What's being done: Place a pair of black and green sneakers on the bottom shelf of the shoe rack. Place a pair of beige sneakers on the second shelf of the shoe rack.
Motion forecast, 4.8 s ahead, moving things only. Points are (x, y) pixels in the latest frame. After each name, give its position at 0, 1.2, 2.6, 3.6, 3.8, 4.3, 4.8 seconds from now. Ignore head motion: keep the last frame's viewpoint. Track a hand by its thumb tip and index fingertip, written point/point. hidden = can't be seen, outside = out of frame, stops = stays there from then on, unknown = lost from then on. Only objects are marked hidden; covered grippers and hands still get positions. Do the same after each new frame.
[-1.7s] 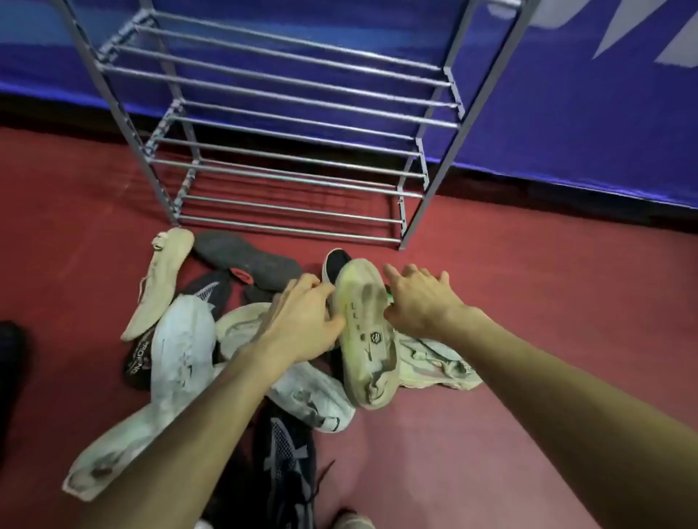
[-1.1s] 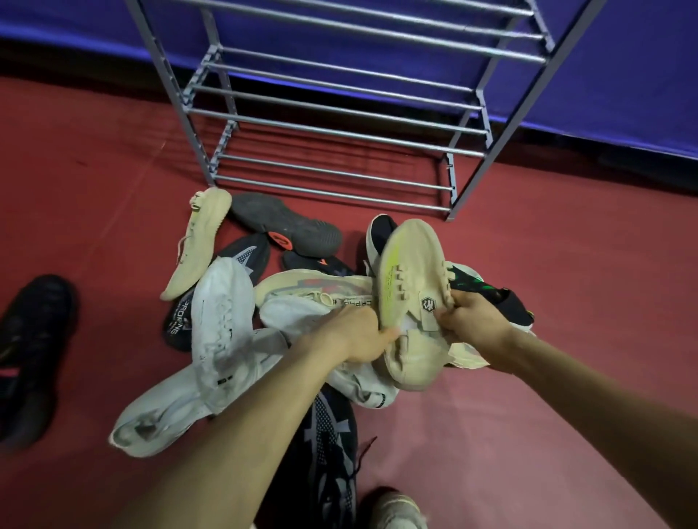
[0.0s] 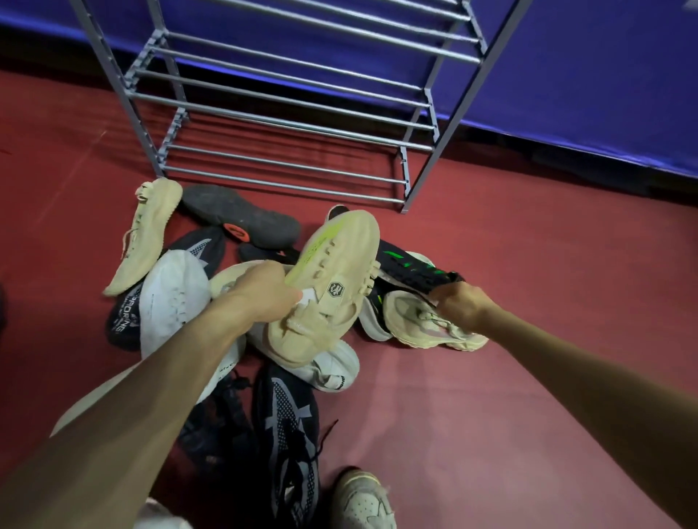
beige sneaker with lime streak: (325, 288) (283, 291) (265, 264) (265, 264) (265, 264) (265, 264) (288, 294)
black and green sneaker: (371, 305) (371, 305) (346, 213) (351, 151) (345, 158) (345, 166) (345, 166)
black and green sneaker: (417, 273) (416, 281) (393, 286) (388, 168) stops
left hand: (300, 295)/(305, 290) (262, 272)/(264, 276) (320, 229)/(310, 246) (334, 158)/(329, 170) (334, 179)/(328, 183) (333, 207)/(329, 204) (263, 245)/(263, 236)
right hand: (445, 300)/(436, 309) (444, 296)/(449, 303) (424, 296)/(425, 304) (408, 171)/(407, 174) (390, 178)/(399, 178) (374, 201)/(376, 191) (326, 255)/(330, 256)

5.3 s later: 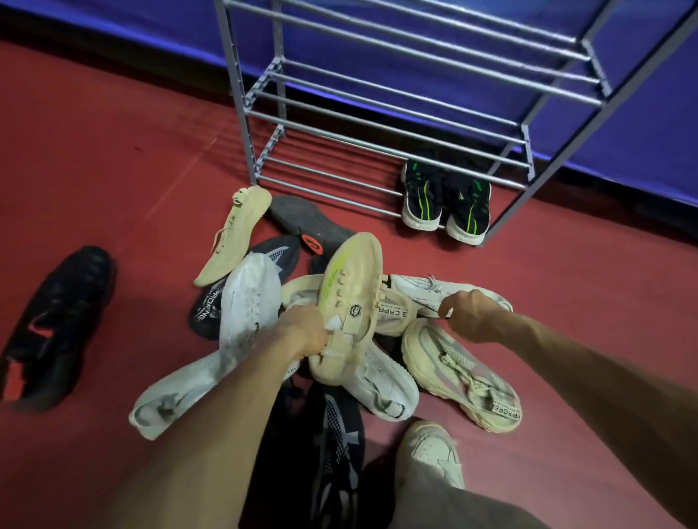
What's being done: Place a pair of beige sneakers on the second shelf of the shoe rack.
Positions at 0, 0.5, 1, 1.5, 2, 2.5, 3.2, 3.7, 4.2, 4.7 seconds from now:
beige sneaker with lime streak: (347, 308) (292, 256) (170, 304) (160, 297) (263, 277) (253, 268) (399, 197) (460, 121) (465, 131) (464, 131)
beige sneaker with lime streak: (233, 236) (233, 236) (233, 236) (238, 224) (317, 323) (306, 307) (487, 202) (512, 151) (517, 138) (513, 145)
left hand: (331, 328)/(316, 331) (244, 283)/(242, 276) (123, 338)/(98, 346) (99, 341)/(90, 342) (217, 301)/(218, 305) (224, 292)/(217, 297) (369, 222)/(365, 235) (442, 123)/(428, 126) (448, 120)/(439, 137) (451, 227)/(452, 231)
right hand: (445, 315)/(438, 312) (341, 263)/(341, 266) (261, 251)/(229, 229) (226, 261)/(224, 254) (301, 257)/(316, 256) (324, 314)/(333, 322) (524, 227)/(517, 236) (556, 144)/(555, 150) (521, 147)/(518, 153) (484, 259)/(483, 243)

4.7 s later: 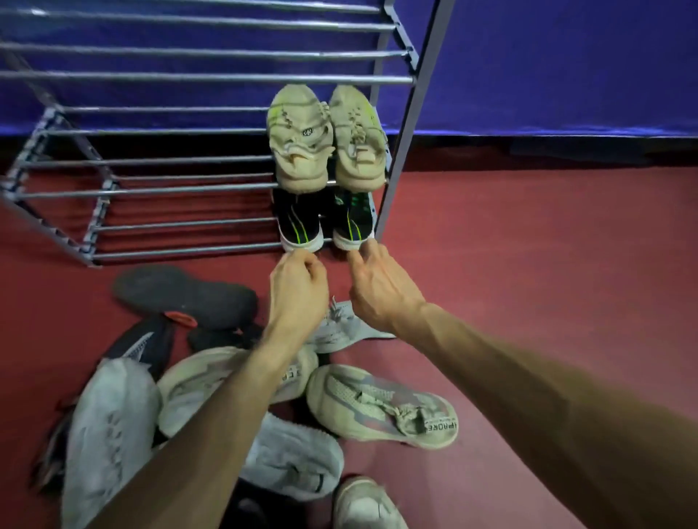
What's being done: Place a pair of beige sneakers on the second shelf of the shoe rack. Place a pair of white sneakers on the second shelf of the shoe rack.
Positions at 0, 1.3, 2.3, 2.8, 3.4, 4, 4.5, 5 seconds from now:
white sneaker with black heel label: (109, 436) (109, 436) (109, 436) (109, 436) (137, 449) (140, 414) (173, 422) (173, 416)
white sneaker with black heel label: (278, 449) (278, 449) (223, 413) (219, 386) (210, 403) (210, 403) (210, 403) (223, 383)
white sneaker with green accents: (344, 325) (333, 368) (329, 378) (322, 326) (288, 323) (252, 365) (316, 354) (315, 349)
left hand: (311, 261)/(317, 262) (257, 481)/(253, 481) (262, 442)/(257, 457) (198, 434)/(213, 431) (93, 468)/(72, 447) (70, 466)/(73, 469) (137, 479)/(137, 476) (163, 468)/(156, 491)
right hand: (360, 282)/(356, 262) (305, 343)/(323, 357) (343, 414)/(343, 441) (344, 365)/(354, 370) (314, 353)/(321, 370) (291, 367)/(297, 387) (336, 390)/(351, 372) (265, 443)/(270, 431)

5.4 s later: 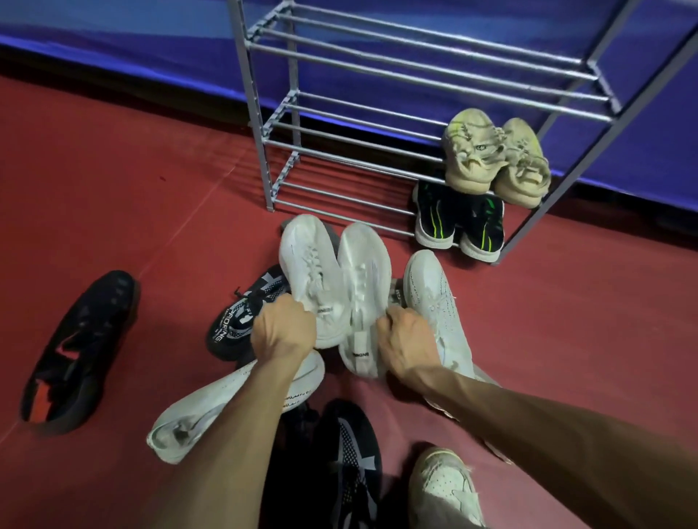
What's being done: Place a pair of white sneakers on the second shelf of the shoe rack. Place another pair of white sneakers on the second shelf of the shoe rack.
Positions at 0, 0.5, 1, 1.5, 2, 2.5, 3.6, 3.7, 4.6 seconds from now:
white sneaker with black heel label: (314, 280) (341, 229) (371, 174) (371, 177) (368, 190) stops
white sneaker with black heel label: (364, 299) (394, 231) (405, 185) (408, 179) (408, 195) stops
white sneaker with green accents: (438, 316) (438, 316) (438, 316) (438, 316) (438, 316) (433, 330) (374, 267) (383, 227) (413, 169)
white sneaker with green accents: (218, 406) (218, 406) (218, 406) (218, 406) (218, 406) (218, 406) (267, 305) (278, 259) (341, 179)
left hand: (294, 306)/(290, 309) (316, 237)/(310, 242) (348, 186)/(342, 191) (347, 211)/(343, 211) (375, 254)/(377, 250) (310, 336)/(319, 330) (234, 299)/(226, 317) (245, 260)/(241, 278) (298, 184)/(299, 196)
right hand: (385, 319)/(389, 337) (416, 246)/(413, 249) (417, 200)/(416, 209) (407, 222)/(407, 222) (434, 246)/(435, 251) (447, 358)/(459, 377) (412, 281)/(423, 293) (421, 239)/(429, 252) (446, 167)/(452, 178)

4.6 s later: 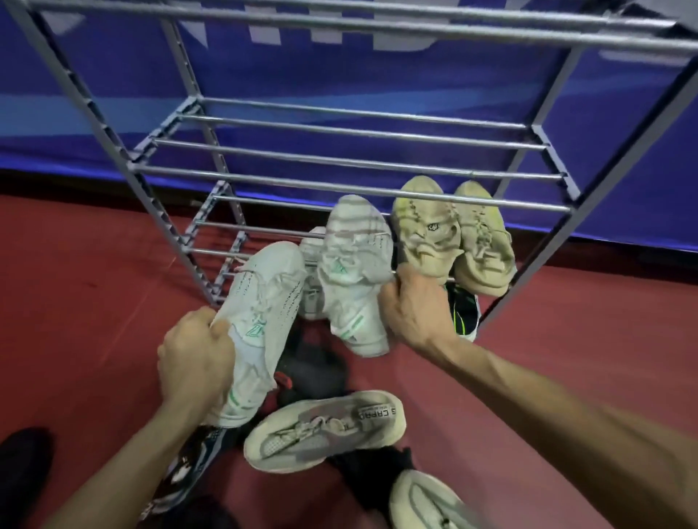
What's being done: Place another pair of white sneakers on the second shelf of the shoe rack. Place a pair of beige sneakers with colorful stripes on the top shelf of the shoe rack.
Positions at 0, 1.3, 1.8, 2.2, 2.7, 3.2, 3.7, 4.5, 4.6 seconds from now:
white sneaker with green accents: (356, 275) (367, 220) (364, 220) (361, 222) (363, 240) stops
white sneaker with green accents: (256, 327) (303, 223) (315, 217) (314, 218) (315, 232) stops
beige sneaker with colorful stripes: (431, 504) (431, 504) (431, 504) (431, 504) (431, 504) (431, 504) (445, 523) (248, 459) (240, 478)
left hand: (214, 323)/(217, 337) (256, 232)/(265, 224) (276, 227)/(284, 220) (276, 231)/(286, 225) (292, 306)/(293, 296) (374, 510)/(364, 527) (387, 519)/outside (248, 522)/(257, 525) (227, 527)/outside
right hand: (390, 277)/(399, 289) (395, 240)/(389, 235) (404, 235)/(393, 233) (403, 233)/(393, 219) (394, 313)/(395, 302) (434, 501)/(444, 491) (442, 513)/(458, 516) (285, 437)/(289, 441) (319, 418)/(339, 389)

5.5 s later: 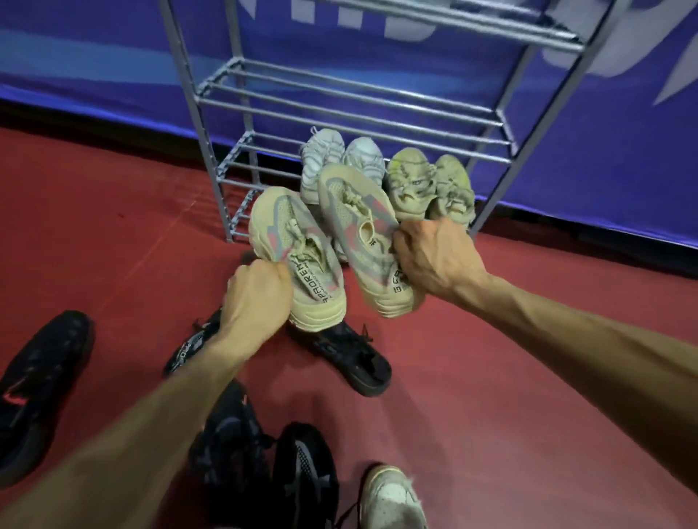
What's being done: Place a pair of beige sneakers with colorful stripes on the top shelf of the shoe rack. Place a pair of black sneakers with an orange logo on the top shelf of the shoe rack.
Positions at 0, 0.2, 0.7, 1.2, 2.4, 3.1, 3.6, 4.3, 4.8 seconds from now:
beige sneaker with colorful stripes: (297, 257) (326, 189) (393, 115) (421, 112) (432, 120) stops
beige sneaker with colorful stripes: (369, 240) (409, 184) (471, 130) (488, 110) (480, 130) stops
black sneaker with orange logo: (232, 453) (232, 453) (232, 453) (232, 453) (232, 453) (232, 453) (220, 453) (231, 402) (272, 357)
left hand: (275, 258)/(272, 278) (306, 176)/(295, 195) (376, 95)/(365, 121) (408, 95)/(399, 111) (294, 303)/(304, 305) (231, 390)/(229, 392) (231, 473)/(213, 456) (241, 360)/(226, 359) (270, 346)/(261, 346)
right hand: (395, 228)/(408, 245) (452, 169)/(454, 194) (533, 115)/(521, 125) (477, 112)/(493, 127) (384, 277)/(392, 272) (309, 303)/(311, 290) (349, 351)/(353, 341) (375, 358)/(379, 347) (369, 362)/(378, 352)

